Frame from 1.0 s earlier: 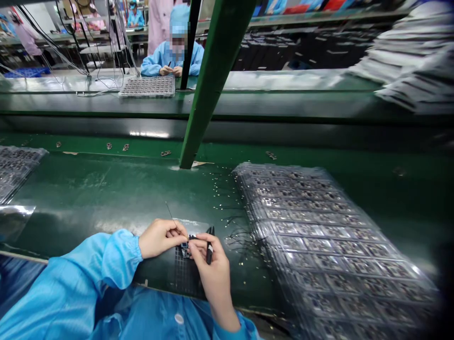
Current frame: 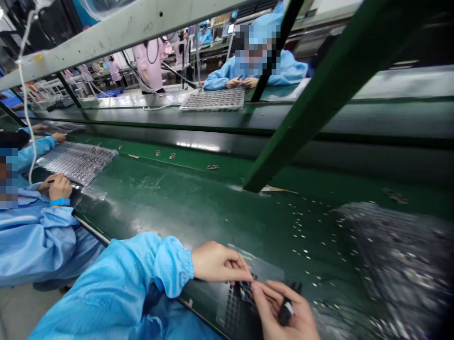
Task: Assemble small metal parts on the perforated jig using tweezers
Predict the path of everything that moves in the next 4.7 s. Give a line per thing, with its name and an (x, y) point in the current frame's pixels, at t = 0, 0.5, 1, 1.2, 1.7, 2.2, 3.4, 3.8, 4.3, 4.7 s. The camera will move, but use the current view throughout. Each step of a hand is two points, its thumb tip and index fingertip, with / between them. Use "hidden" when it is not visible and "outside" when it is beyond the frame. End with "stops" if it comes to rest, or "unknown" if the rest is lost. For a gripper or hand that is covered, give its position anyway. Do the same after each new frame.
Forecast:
black tweezers: (288, 307) outside (318, 335) (317, 332) (321, 334) outside (310, 330) (309, 332) (308, 332) (305, 322)
small circuit board with wire: (246, 291) (240, 296) (251, 310) (251, 310) (252, 311) (251, 307) (245, 302) (244, 301) (243, 299) (248, 299)
left hand: (252, 279)/(248, 277) (248, 283)/(241, 284) (260, 304)/(253, 307) (260, 304)/(252, 305) (261, 302)/(253, 306) (259, 295)/(252, 297) (252, 289)/(245, 292) (256, 296)/(246, 294) (249, 287)/(245, 290) (253, 286)/(249, 290)
right hand: (260, 284)/(267, 283) (301, 322)/(286, 308) (291, 309)/(292, 321) (287, 305)/(294, 321) (288, 304)/(295, 322) (306, 313)/(307, 329) (281, 303)/(285, 317) (281, 302)/(285, 316) (283, 305)/(289, 321) (285, 304)/(272, 291)

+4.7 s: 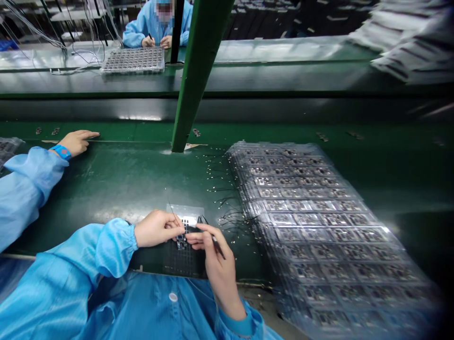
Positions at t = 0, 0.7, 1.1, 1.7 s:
small circuit board with wire: (182, 242) (184, 242) (184, 242) (143, 135)
left hand: (184, 231)/(182, 234) (183, 233)/(189, 224) (183, 236)/(190, 226) (141, 131)/(139, 130)
right hand: (202, 233)/(196, 227) (192, 233)/(196, 231) (189, 235)/(195, 232) (217, 230)/(211, 215)

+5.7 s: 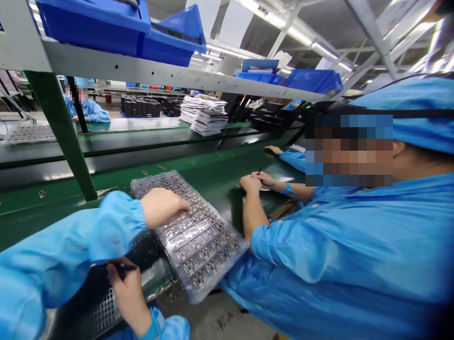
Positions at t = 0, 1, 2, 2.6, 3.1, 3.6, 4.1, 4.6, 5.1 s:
black tweezers: (117, 267) (113, 265) (113, 264) (132, 263) (134, 273) (136, 271) (136, 268) (131, 274) (132, 274)
small circuit board with wire: hidden (96, 274) (93, 282) (87, 271) (101, 302) (101, 301) (102, 300) (100, 297) (100, 296)
left hand: (183, 210)/(188, 214) (95, 272)/(96, 268) (95, 270)/(97, 274) (89, 262)/(88, 268) (107, 288)/(103, 296) (108, 286)/(103, 294) (108, 286)/(103, 293) (106, 279)/(104, 284) (106, 278)/(103, 285)
right hand: (213, 198)/(214, 198) (96, 275)/(105, 269) (97, 273)/(105, 269) (126, 256)/(122, 252) (121, 270)/(124, 275) (121, 272)/(130, 278) (123, 266)/(131, 273) (120, 271)/(128, 276) (120, 272)/(127, 276)

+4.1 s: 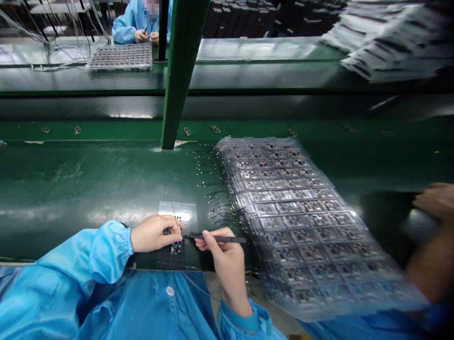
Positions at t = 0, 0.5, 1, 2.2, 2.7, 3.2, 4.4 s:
black tweezers: (216, 238) (210, 241) (209, 241) (210, 243) (210, 243) (211, 239) (200, 229)
small circuit board with wire: (176, 246) (173, 243) (174, 242) (176, 242) (175, 242) (173, 236) (174, 233)
left hand: (181, 238)/(176, 241) (180, 231)/(176, 233) (180, 231)/(175, 234) (181, 230)/(176, 233) (182, 234)/(177, 235) (180, 226)/(175, 227) (175, 225)/(179, 218)
right hand: (202, 230)/(206, 237) (198, 233)/(202, 239) (197, 233)/(201, 239) (197, 233)/(201, 241) (197, 233)/(201, 240) (208, 232)/(199, 227) (180, 228)/(188, 221)

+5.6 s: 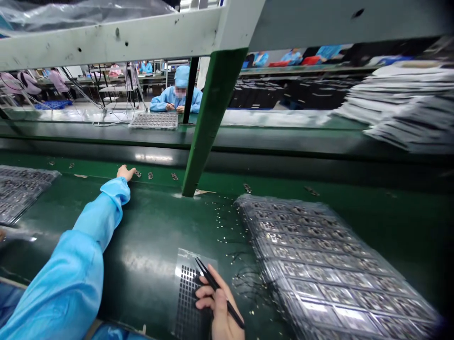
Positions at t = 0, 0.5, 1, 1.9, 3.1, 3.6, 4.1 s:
small circuit board with wire: (138, 174) (97, 176) stops
small circuit board with wire: (175, 177) (168, 173) (160, 168) (195, 284) (192, 296) stops
left hand: (136, 169)/(132, 166) (180, 179)/(177, 175) (162, 175)/(165, 169) (199, 298)/(207, 283) (197, 284)/(198, 282) stops

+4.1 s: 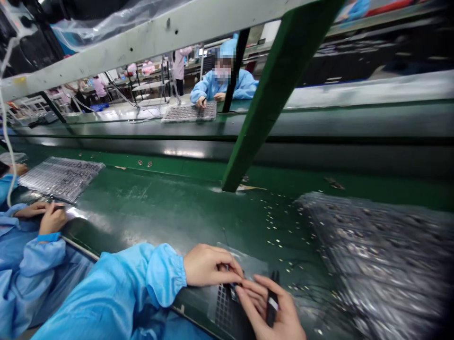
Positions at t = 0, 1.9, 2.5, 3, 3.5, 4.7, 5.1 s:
black tweezers: (272, 300) (272, 293) (271, 297) (270, 301) (310, 330) (301, 337) (300, 335)
small circuit board with wire: (233, 290) (236, 280) (234, 286) (233, 291) (230, 281) (239, 309) (240, 309)
left hand: (241, 280)/(241, 277) (239, 270)/(240, 272) (243, 284)/(244, 274) (237, 279)/(235, 279) (237, 272)/(232, 276) (246, 298)/(240, 303) (246, 297)/(241, 303)

